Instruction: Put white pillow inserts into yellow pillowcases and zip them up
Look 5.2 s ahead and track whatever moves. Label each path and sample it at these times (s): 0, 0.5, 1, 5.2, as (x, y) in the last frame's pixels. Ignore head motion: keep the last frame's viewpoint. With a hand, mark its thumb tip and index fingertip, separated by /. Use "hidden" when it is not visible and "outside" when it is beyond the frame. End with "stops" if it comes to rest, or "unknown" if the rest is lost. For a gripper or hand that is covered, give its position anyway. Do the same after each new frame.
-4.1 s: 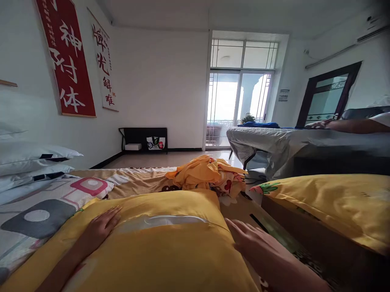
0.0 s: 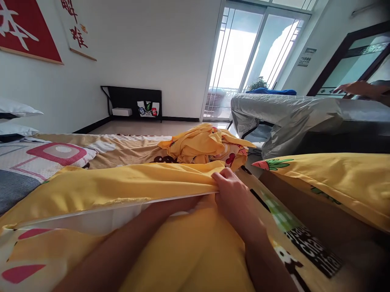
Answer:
yellow pillowcase with white pillow insert: (137, 223) (134, 227) (132, 227) (125, 232)
right hand: (223, 190)/(214, 188) (209, 185)/(205, 179) (215, 186)/(204, 175) (207, 177)/(203, 172)

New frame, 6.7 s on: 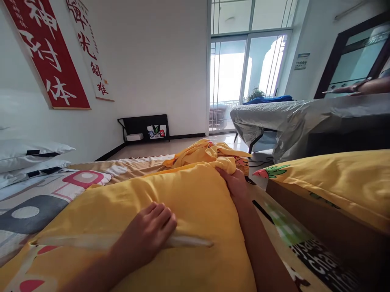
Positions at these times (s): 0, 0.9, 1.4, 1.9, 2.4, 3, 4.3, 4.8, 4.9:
yellow pillowcase with white pillow insert: (143, 227) (123, 240) (124, 263) (139, 261) (146, 248) (130, 250) (153, 252) (160, 245) (161, 247)
left hand: (168, 223)/(172, 221) (126, 284)/(128, 291) (156, 48)/(158, 86) (182, 75)/(169, 82) (185, 56)/(165, 61) (172, 59)/(160, 75) (196, 85)/(172, 96) (203, 92)/(186, 100) (207, 98)/(181, 99)
right hand: (215, 168)/(214, 167) (201, 110)/(205, 112) (145, 50)/(165, 58) (174, 90)/(183, 101) (198, 77)/(201, 88) (190, 149)/(200, 154) (243, 134)/(254, 177) (206, 153)/(213, 141) (212, 148)/(212, 141)

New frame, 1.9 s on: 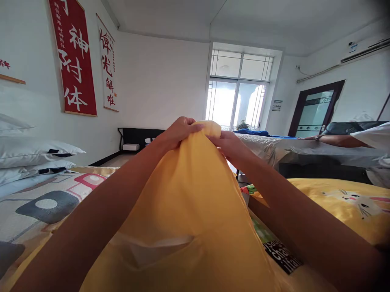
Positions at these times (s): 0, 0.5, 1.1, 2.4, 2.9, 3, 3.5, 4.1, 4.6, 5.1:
yellow pillowcase with white pillow insert: (180, 215) (182, 211) (172, 213) (187, 210) (184, 216) (185, 216) (172, 218) (176, 217) (174, 215) (169, 215)
left hand: (207, 130)/(199, 130) (209, 123)/(201, 125) (201, 120)/(195, 126) (210, 132)/(198, 135) (213, 135)/(203, 136) (216, 140)/(203, 137) (185, 137)/(190, 123) (201, 157)/(193, 157) (187, 148)/(180, 155) (185, 152)/(180, 158)
right hand: (204, 136)/(204, 139) (213, 130)/(212, 134) (205, 162)/(210, 166) (231, 158)/(234, 176) (212, 165)/(215, 160) (214, 164)/(214, 160) (215, 162)/(216, 162) (211, 147)/(212, 151) (214, 136)/(214, 146) (209, 167)/(213, 166)

